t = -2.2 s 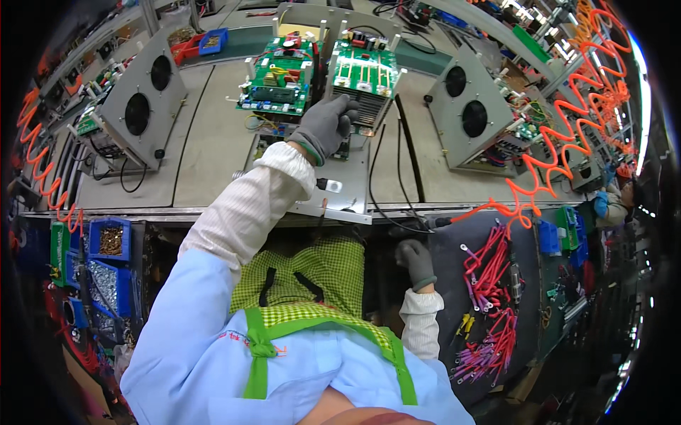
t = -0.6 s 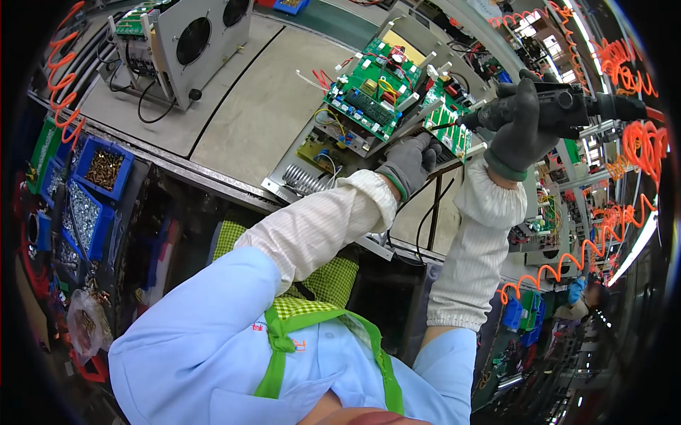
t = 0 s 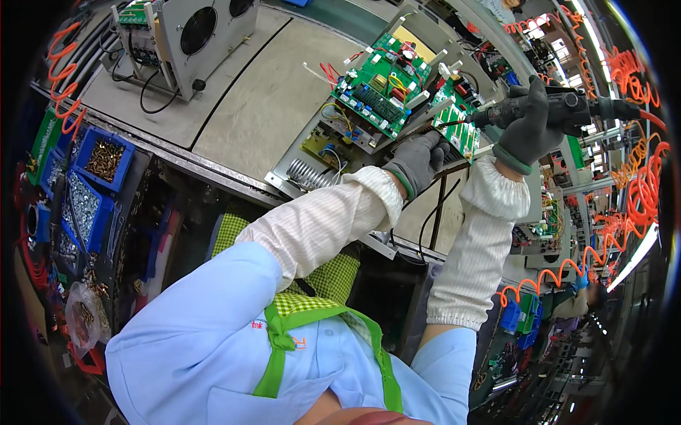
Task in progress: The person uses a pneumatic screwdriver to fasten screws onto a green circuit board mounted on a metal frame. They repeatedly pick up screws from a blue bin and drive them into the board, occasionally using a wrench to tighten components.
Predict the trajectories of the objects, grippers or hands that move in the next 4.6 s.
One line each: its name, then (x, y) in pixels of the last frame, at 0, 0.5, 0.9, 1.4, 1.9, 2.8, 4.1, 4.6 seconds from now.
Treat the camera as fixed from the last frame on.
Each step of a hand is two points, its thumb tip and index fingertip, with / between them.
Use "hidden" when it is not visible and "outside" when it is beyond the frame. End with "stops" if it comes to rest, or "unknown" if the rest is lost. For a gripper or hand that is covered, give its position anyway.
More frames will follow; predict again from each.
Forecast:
black pneumatic screwdriver: (548, 110) (558, 110) (555, 115) (575, 134) (563, 156) (547, 214) (540, 85) (540, 87)
left hand: (436, 132)/(440, 133) (438, 131)/(441, 132) (432, 135)/(438, 133) (434, 141)/(440, 145) (437, 143)/(438, 148) (441, 147)/(443, 149) (433, 132)/(435, 130) (428, 131)/(435, 130)
right hand: (539, 84)/(541, 86) (550, 82)/(552, 80) (542, 91)/(548, 92) (565, 110)/(568, 106) (557, 133)/(567, 125) (542, 191)/(567, 178) (525, 65)/(533, 68) (524, 68)/(529, 69)

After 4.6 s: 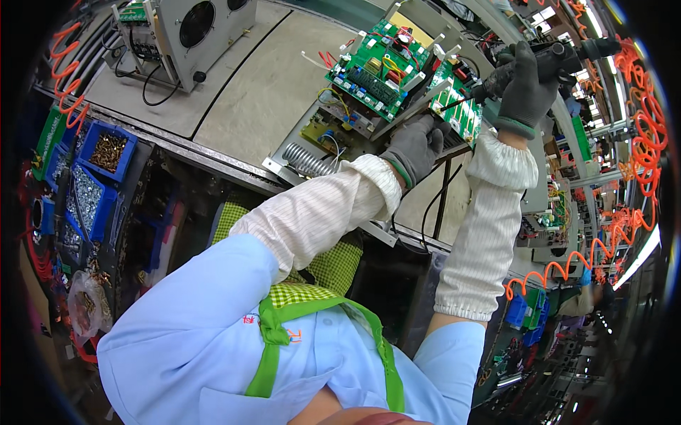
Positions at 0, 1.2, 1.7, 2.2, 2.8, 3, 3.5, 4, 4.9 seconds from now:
black pneumatic screwdriver: (539, 67) (543, 69) (540, 65) (536, 63) (541, 63) (541, 67) (537, 59) (530, 51) (533, 60)
right hand: (521, 46)/(527, 49) (523, 50)/(531, 52) (523, 45)/(531, 51) (519, 43)/(528, 48) (581, 67)/(553, 43) (575, 66)/(547, 49) (511, 40)/(523, 43) (511, 36)/(516, 36) (583, 59)/(544, 41)

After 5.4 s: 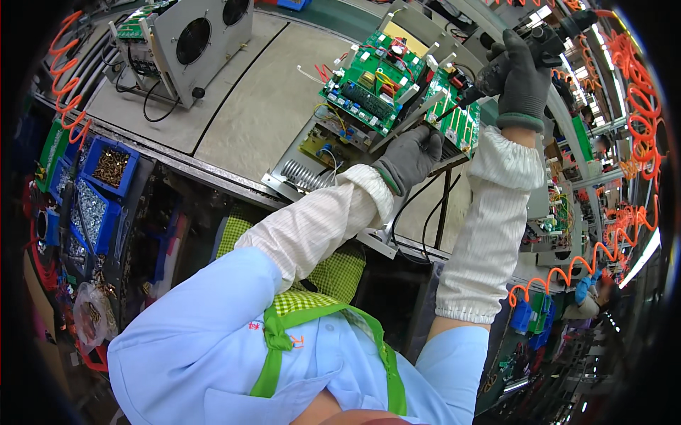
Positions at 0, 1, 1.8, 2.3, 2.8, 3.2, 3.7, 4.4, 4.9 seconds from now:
black pneumatic screwdriver: (524, 56) (529, 65) (524, 65) (531, 69) (530, 72) (532, 65) (528, 66) (532, 71) (529, 64)
right hand: (508, 35)/(513, 37) (514, 40)/(526, 45) (544, 47)/(528, 30) (584, 75)/(549, 41) (558, 47)/(543, 46) (522, 44)/(525, 48) (519, 43)/(518, 49) (559, 52)/(543, 48) (554, 48)/(537, 44)

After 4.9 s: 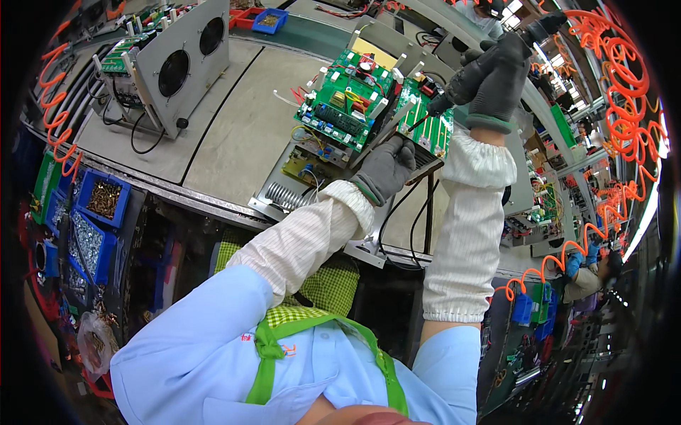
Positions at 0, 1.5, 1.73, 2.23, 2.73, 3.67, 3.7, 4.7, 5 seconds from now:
black pneumatic screwdriver: (493, 64) (498, 62) (496, 62) (502, 65) (498, 66) (495, 67) (495, 67) (484, 64) (478, 64)
small silver wrench: hidden hidden hidden hidden hidden (116, 250) (116, 250) (121, 264) (117, 258)
left hand: (397, 135)/(403, 135) (400, 133)/(406, 132) (399, 133)/(406, 131) (399, 143)/(406, 141) (401, 146)/(409, 141) (137, 252)/(133, 243) (121, 259)/(116, 254) (125, 274)/(119, 270) (121, 267)/(115, 265)
right hand: (515, 43)/(500, 42) (478, 44)/(484, 49) (476, 42)/(483, 49) (484, 45)/(492, 54) (483, 47)/(490, 56) (488, 43)/(478, 49) (490, 44)/(479, 49) (479, 50)/(481, 52) (475, 42)/(480, 46)

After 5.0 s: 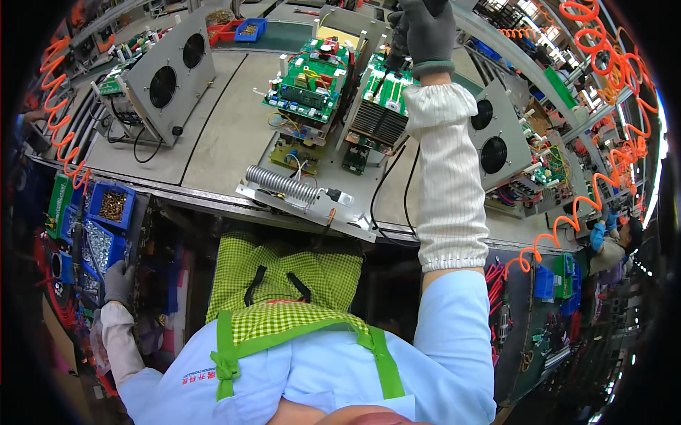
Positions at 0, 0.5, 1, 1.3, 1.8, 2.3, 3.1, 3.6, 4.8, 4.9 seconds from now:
black pneumatic screwdriver: (417, 16) (408, 26) (403, 25) (407, 26) (416, 21) (426, 19) (434, 14) (428, 15) (405, 14) (408, 15)
small silver wrench: (127, 261) (243, 207) (355, 151) (357, 152) (360, 147) (361, 140) (359, 144) stops
left hand: (131, 269)/(125, 268) (278, 142)/(301, 149) (371, 123)/(375, 131) (372, 120)/(374, 122) (376, 106)/(375, 123) (371, 106)/(377, 126) (367, 116)/(377, 127) (376, 118)/(375, 132) (377, 127)/(381, 129) (379, 129)/(383, 129)
right hand: outside outside outside/(402, 0) outside/(408, 3) outside/(409, 4) outside/(422, 8) (419, 3)/outside outside outside (396, 0)/(403, 3)

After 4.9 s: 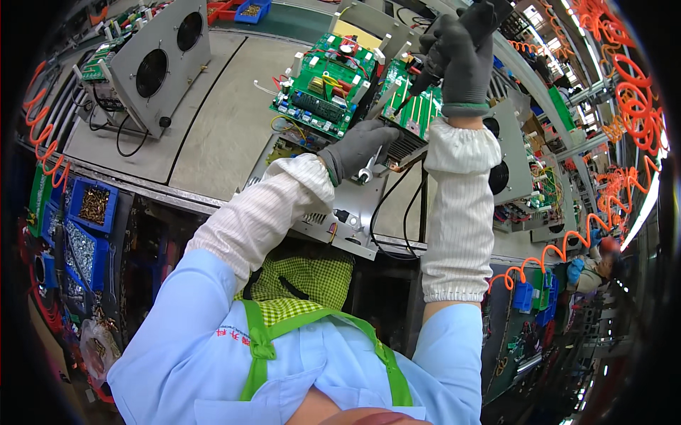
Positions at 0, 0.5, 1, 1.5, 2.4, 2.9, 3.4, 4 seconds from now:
black pneumatic screwdriver: (458, 38) (481, 43) (478, 42) (475, 40) (478, 35) (478, 37) (471, 32) (478, 38)
left hand: (392, 146)/(395, 144) (398, 137)/(394, 143) (398, 134)/(393, 144) stops
right hand: (451, 20)/(452, 21) (511, 12)/(486, 13) (465, 22)/(456, 29) (461, 21)/(454, 23) (462, 23)/(454, 25) (464, 25)/(456, 27) (470, 18)/(454, 12) (531, 32)/(498, 13)

